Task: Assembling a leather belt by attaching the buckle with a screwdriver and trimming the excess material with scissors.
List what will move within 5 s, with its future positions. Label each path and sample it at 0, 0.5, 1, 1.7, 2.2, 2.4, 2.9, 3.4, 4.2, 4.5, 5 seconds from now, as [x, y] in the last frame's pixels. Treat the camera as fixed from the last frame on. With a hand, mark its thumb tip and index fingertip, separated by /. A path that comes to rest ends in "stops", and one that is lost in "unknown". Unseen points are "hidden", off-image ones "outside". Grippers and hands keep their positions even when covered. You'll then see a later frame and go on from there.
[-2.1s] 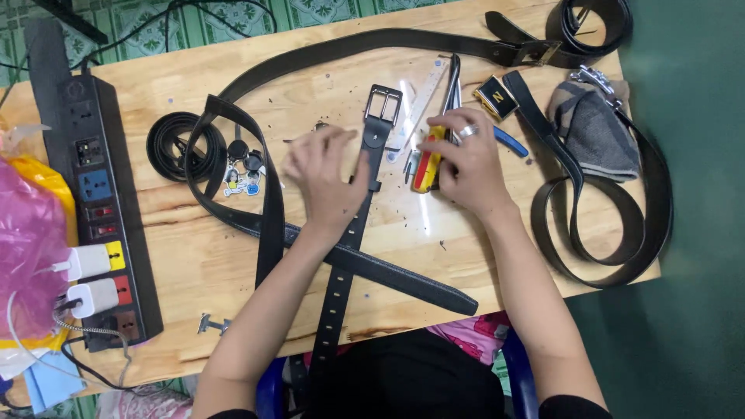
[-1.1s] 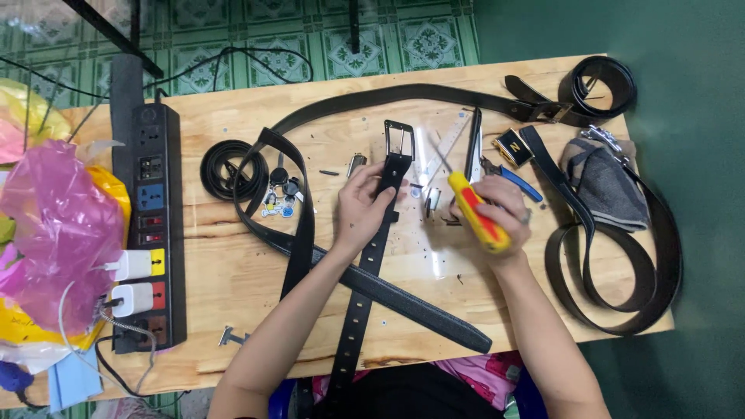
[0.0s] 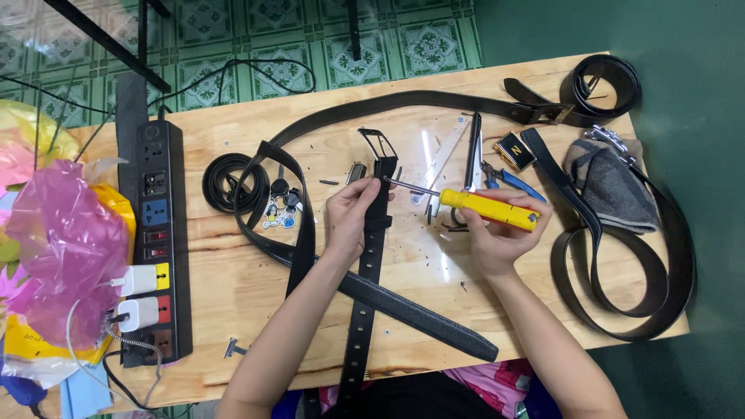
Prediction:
yellow and red screwdriver: [471, 204] [470, 200] [463, 189] [461, 193] [462, 186] [456, 191] [461, 183] [458, 190] [456, 187] [452, 192] [459, 187]
metal pin buckle: [377, 144] [374, 143] [364, 146] stops
right hand: [459, 210]/[513, 206] [460, 205]/[515, 204] [457, 196]/[509, 186] [494, 191]/[498, 171] [487, 184]/[500, 164] [490, 181]/[487, 170] [489, 188]/[509, 153] [495, 185]/[495, 157] [500, 176]/[497, 155] [487, 177]/[487, 155] [483, 190]/[496, 154]

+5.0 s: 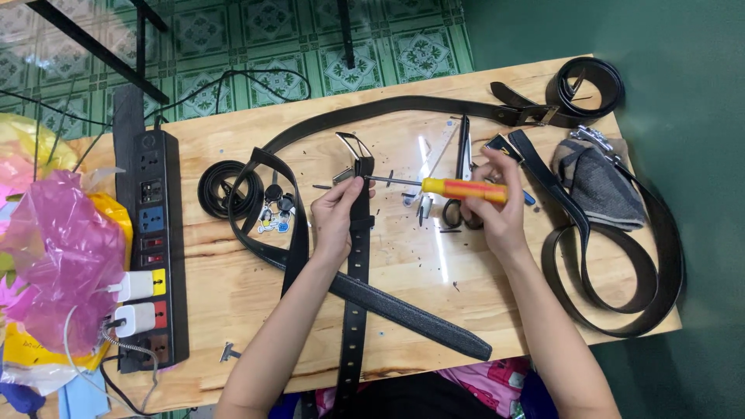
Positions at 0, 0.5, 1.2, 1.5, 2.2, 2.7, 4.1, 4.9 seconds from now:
yellow and red screwdriver: [446, 187] [443, 192] [440, 196] [447, 183] [442, 193] [444, 185] [466, 166] [426, 182]
metal pin buckle: [354, 145] [355, 146] [357, 146] [357, 146] [354, 146] [352, 147] [364, 150] [399, 166]
small black leather tab: [363, 168] [365, 168] [366, 169] [365, 169] [363, 168] [362, 169] [366, 170] [396, 190]
left hand: [361, 181]/[359, 174] [363, 181]/[361, 174] [363, 180]/[362, 175] [361, 181]/[360, 174] [359, 180]/[359, 174] [359, 180]/[359, 174] [356, 179]/[363, 175] [386, 192]/[389, 200]
right hand: [469, 190]/[481, 155] [472, 190]/[480, 155] [477, 183]/[473, 158] [460, 187]/[486, 155] [469, 194]/[489, 150] [465, 188]/[484, 152] [478, 171]/[479, 164] [419, 212]/[417, 210]

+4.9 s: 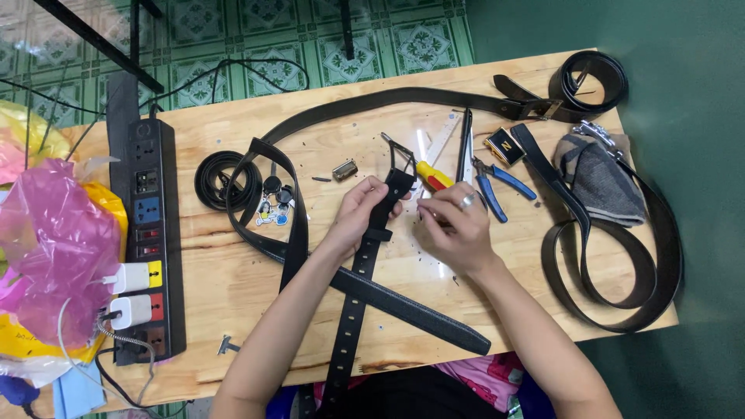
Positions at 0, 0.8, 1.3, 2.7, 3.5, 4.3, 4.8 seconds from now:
metal pin buckle: [402, 158] [420, 175] [417, 173] [386, 163] [404, 188] [413, 190] [428, 213]
small black leather tab: [398, 183] [413, 196] [413, 197] [393, 177] [417, 196] [424, 204] [434, 195]
left hand: [388, 185]/[391, 193] [407, 204]/[404, 200] [406, 206]/[405, 200] [385, 181]/[387, 191] [410, 208]/[407, 208] [413, 221]/[404, 203] [401, 216]/[394, 202]
right hand: [421, 206]/[419, 204] [409, 204]/[409, 205] [405, 206]/[412, 204] [426, 201]/[431, 196] [431, 193]/[432, 187] [426, 205]/[437, 200] [444, 193]/[457, 192]

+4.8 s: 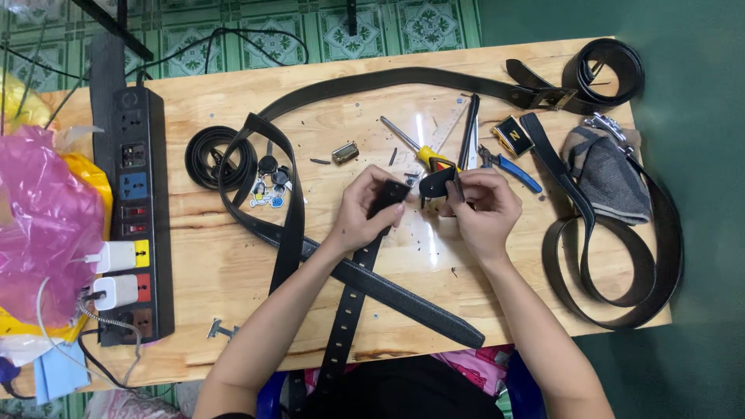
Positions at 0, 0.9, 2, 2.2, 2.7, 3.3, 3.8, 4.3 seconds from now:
black belt strap with punched holes: [363, 260] [363, 262] [364, 259] [366, 257] [374, 262] [376, 267] [374, 270] [377, 262]
metal pin buckle: [433, 203] [429, 215] [430, 204] [430, 202] [462, 167] stops
small black leather tab: [440, 184] [433, 210] [426, 194] [427, 192] [482, 193] stops
left hand: [405, 204]/[398, 189] [417, 203]/[416, 194] [412, 203]/[410, 190] [408, 197]/[408, 186] [421, 193]/[424, 186] [432, 207]/[426, 192] [421, 203]/[417, 194] [416, 195]/[413, 191]
right hand: [451, 182]/[465, 182] [420, 200]/[415, 189] [424, 199]/[416, 205] [436, 191]/[428, 194] [473, 169]/[470, 169] stops

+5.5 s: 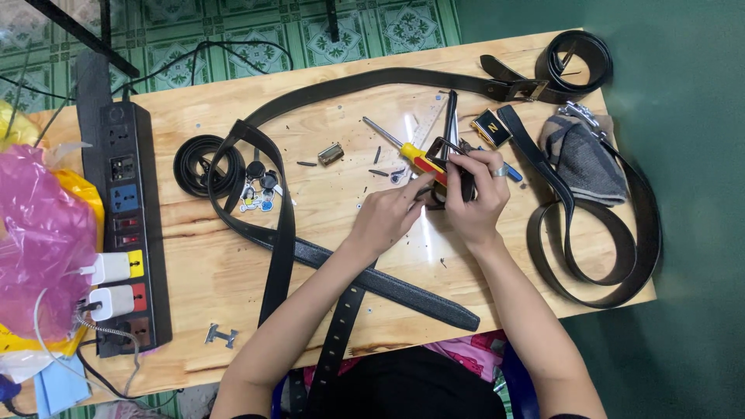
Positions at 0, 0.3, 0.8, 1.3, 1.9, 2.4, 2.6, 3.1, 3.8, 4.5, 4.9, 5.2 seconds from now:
black belt strap with punched holes: [352, 296] [353, 297] [354, 295] [356, 295] [346, 256] stops
metal pin buckle: [443, 154] [444, 152] [445, 152] [446, 148] [402, 180] [399, 189] [396, 196] [397, 200] [385, 181] [380, 182] [385, 181] [387, 178]
small black leather tab: [463, 182] [465, 181] [466, 182] [464, 182] [427, 184] [428, 190] [421, 195] [413, 187] [455, 141] [437, 168] [437, 171] [416, 193]
left hand: [422, 203]/[431, 174] [409, 194]/[412, 161] [402, 195]/[413, 161] [403, 191]/[398, 156] [371, 175]/[371, 152] [406, 204]/[397, 167] [411, 211]/[405, 175] [409, 205]/[407, 173] [391, 190]/[385, 157] [393, 189]/[381, 149] [398, 196]/[390, 154] [407, 202]/[399, 187]
right hand: [452, 160]/[451, 156] [455, 158]/[454, 155] [455, 160]/[454, 156] [453, 164]/[451, 158] [416, 188]/[429, 149] [418, 196]/[406, 164] [414, 193]/[409, 161] [421, 181]/[421, 168] [466, 163]/[467, 132] [438, 171]/[445, 146] [422, 185]/[443, 150] [400, 200]/[408, 166]

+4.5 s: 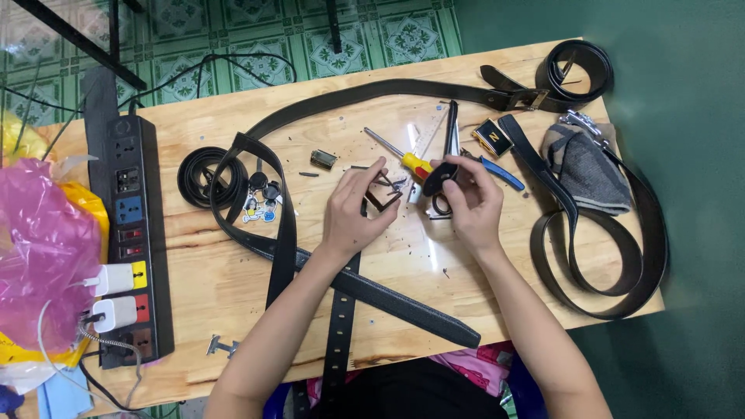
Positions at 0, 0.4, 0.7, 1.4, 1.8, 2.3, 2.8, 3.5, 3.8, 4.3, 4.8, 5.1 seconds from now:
metal pin buckle: [382, 192] [387, 191] [388, 188] [366, 209] [370, 204] [372, 203] [376, 200] [378, 186] stops
small black leather tab: [439, 178] [438, 181] [418, 203] [394, 199] [395, 188] [392, 186] [398, 189] [414, 194] [423, 205] [428, 208] stops
left hand: [394, 200]/[382, 160] [399, 206]/[391, 164] [409, 212]/[401, 197] [397, 196]/[395, 182] [402, 204]/[389, 167] [408, 214]/[386, 158] [409, 215]/[388, 157] [413, 223]/[376, 149] [422, 234]/[396, 156] [422, 236]/[406, 165] [423, 238]/[416, 176] [426, 242]/[431, 204]
right hand: [440, 181]/[447, 156] [423, 195]/[445, 160] [402, 211]/[409, 177] [402, 208]/[402, 181] [404, 212]/[415, 174] [409, 211]/[415, 169] [411, 213]/[406, 175] [424, 216]/[414, 170] [432, 184]/[439, 158] [437, 181]/[447, 157] [438, 180]/[452, 150] [429, 185]/[447, 152]

